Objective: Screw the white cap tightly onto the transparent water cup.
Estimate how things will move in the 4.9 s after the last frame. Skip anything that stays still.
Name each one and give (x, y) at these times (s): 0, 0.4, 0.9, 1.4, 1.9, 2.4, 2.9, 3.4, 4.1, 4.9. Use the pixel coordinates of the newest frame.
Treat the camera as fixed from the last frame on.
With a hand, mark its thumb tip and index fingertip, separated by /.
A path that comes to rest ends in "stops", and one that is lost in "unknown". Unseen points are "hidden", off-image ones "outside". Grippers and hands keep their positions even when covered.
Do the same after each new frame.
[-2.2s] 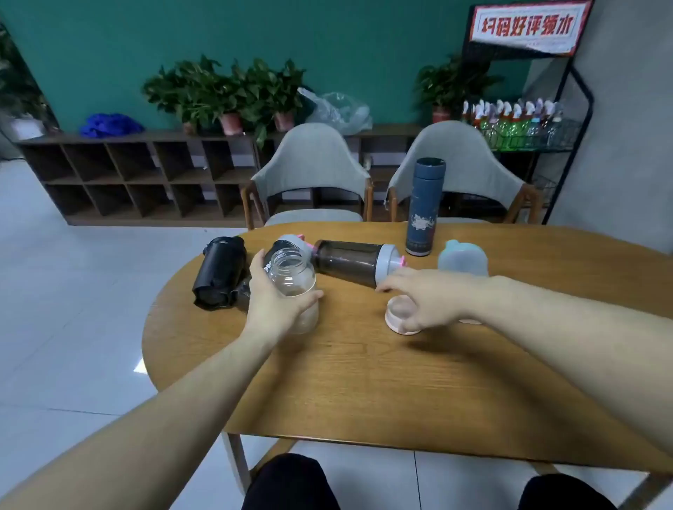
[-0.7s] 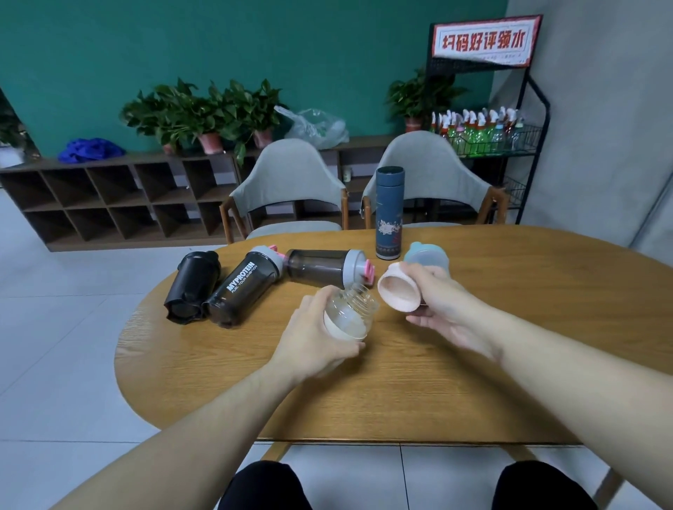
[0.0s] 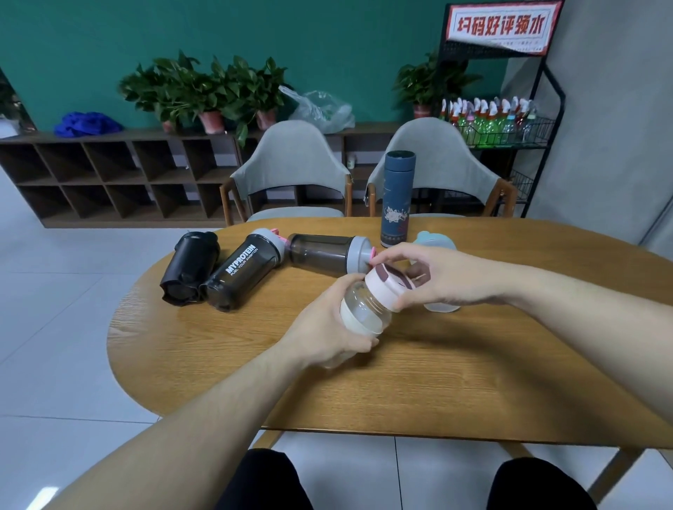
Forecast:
white screw cap: (390, 285) (393, 292) (391, 289) (396, 295) (397, 295) (397, 297) (388, 294) (387, 292) (392, 300) (395, 304)
left hand: (371, 344)/(370, 284) (377, 347)/(371, 273) (379, 347)/(377, 276) (380, 347)/(376, 276) (380, 348)/(378, 279) (379, 349)/(381, 282) (381, 345)/(382, 273) (381, 344)/(380, 275) (381, 348)/(382, 276) (379, 352)/(385, 281)
right hand: (393, 308)/(369, 265) (366, 256)/(392, 278) (384, 290)/(373, 271) (402, 314)/(370, 276) (386, 277)/(372, 258) (376, 254)/(381, 284) (386, 291)/(358, 269) (394, 314)/(360, 284) (392, 320)/(363, 276) (384, 324)/(361, 276)

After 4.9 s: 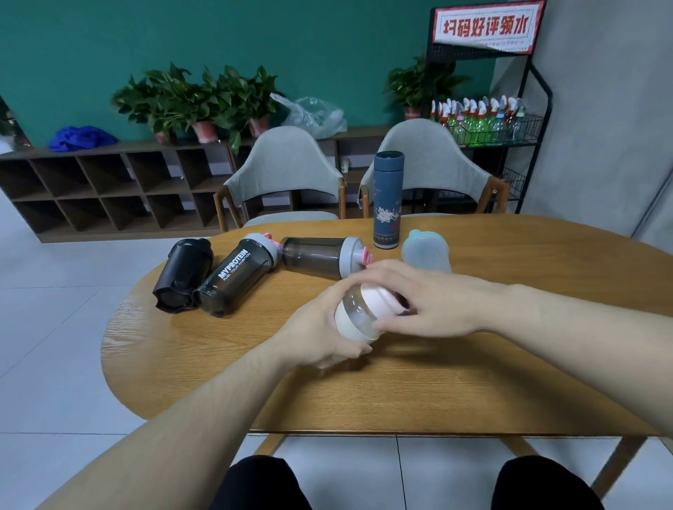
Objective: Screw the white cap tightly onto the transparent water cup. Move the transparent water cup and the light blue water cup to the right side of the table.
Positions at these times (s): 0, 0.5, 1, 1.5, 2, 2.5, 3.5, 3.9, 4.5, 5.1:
white screw cap: (384, 301) (376, 296) (374, 270) (473, 209) (572, 192) (576, 209) (636, 189) (619, 187) stops
transparent cup with white sleeve: (349, 326) (349, 327) (349, 310) (453, 267) (545, 249) (556, 259) (621, 225) (608, 222) stops
light blue shaker cup: (427, 258) (427, 258) (427, 258) (430, 264) (431, 269) (430, 265) (563, 216) (562, 214) (562, 221) (557, 215)
left hand: (370, 349)/(374, 279) (370, 349)/(370, 278) (374, 329)/(360, 267) (467, 282)/(442, 216) (457, 239)/(408, 231) (459, 239)/(411, 219) (602, 206)/(560, 182) (596, 202)/(557, 183) (594, 196)/(556, 160) (592, 186)/(566, 161)
right hand: (373, 321)/(350, 274) (361, 296)/(356, 275) (350, 279)/(375, 253) (437, 247)/(466, 222) (535, 225)/(560, 207) (544, 238)/(569, 221) (607, 213)/(635, 196) (594, 211)/(616, 192) stops

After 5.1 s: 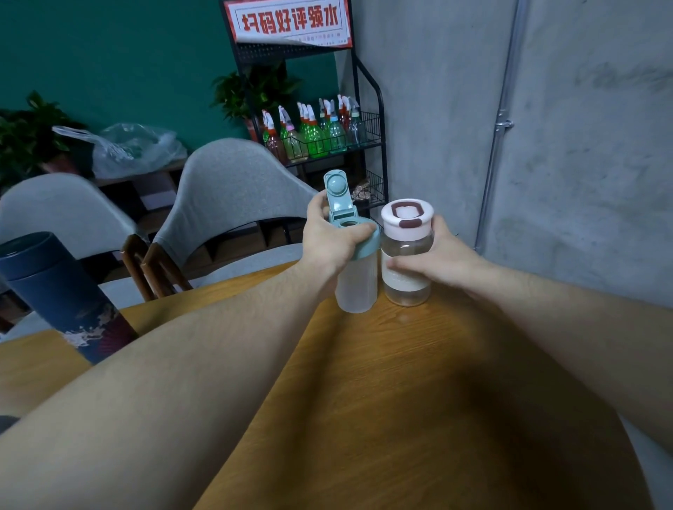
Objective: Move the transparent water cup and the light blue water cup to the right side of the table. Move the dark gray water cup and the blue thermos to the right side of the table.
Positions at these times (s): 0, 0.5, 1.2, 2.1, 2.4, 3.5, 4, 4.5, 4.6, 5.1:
transparent cup with white sleeve: (407, 268) (406, 270) (395, 277) (395, 277) (395, 277) (395, 277) hidden hidden hidden hidden
light blue shaker cup: (355, 264) (355, 264) (335, 246) stops
dark gray shaker cup with pink flip top: outside outside outside outside (1, 427) (334, 298) (369, 296) (370, 293) (370, 294) (372, 273)
blue thermos: (69, 299) (69, 299) (69, 299) (69, 308) (80, 307) (453, 284) (440, 266) (438, 267) (438, 268) (435, 257)
left hand: (373, 226)/(338, 192) (386, 229)/(348, 209) (159, 324)/(146, 303) outside outside (365, 306)/(299, 242) (407, 291)/(346, 244) (413, 299)/(328, 250) (407, 307)/(319, 257) (96, 410)/(102, 374)
right hand: (386, 260)/(410, 221) (383, 264)/(411, 222) (177, 321)/(235, 249) outside/(95, 275) (19, 321)/(83, 279) (414, 292)/(460, 241) (413, 274)/(448, 233) (417, 296)/(463, 239) (428, 310)/(468, 262) (233, 413)/(265, 375)

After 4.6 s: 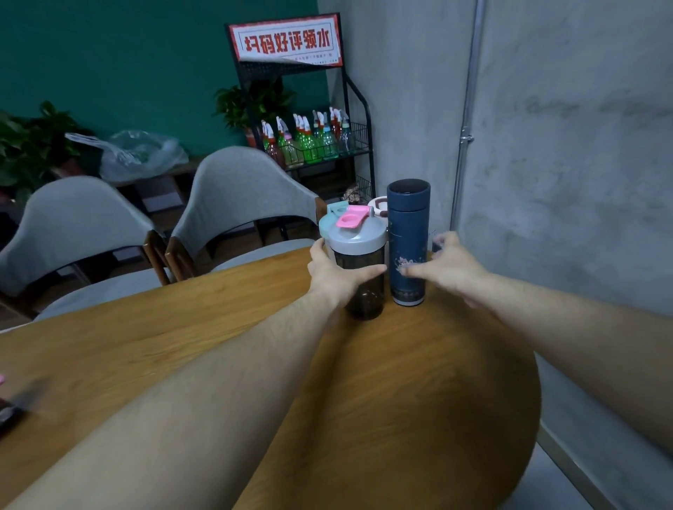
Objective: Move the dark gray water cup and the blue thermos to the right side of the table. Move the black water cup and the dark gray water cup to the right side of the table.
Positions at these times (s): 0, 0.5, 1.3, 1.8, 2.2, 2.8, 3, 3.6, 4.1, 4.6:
dark gray shaker cup with pink flip top: (360, 264) (361, 246) stops
black shaker cup: outside outside outside outside outside outside (58, 374) (343, 326) (382, 311) (386, 308)
dark gray MYPROTEIN shaker cup: outside outside outside outside (16, 448) (166, 358) (253, 337) (434, 309) (432, 280) (432, 280)
left hand: (385, 266)/(322, 237) (188, 324)/(182, 308) outside outside outside outside (81, 350)/(30, 278) (360, 318)/(327, 255) (400, 313)/(362, 253) (410, 309)/(358, 250)
right hand: (401, 271)/(429, 240) (275, 324)/(293, 305) outside outside outside (44, 408)/(113, 285) (169, 381)/(216, 263) (411, 330)/(447, 245) (419, 301)/(449, 222) (427, 304)/(459, 220)

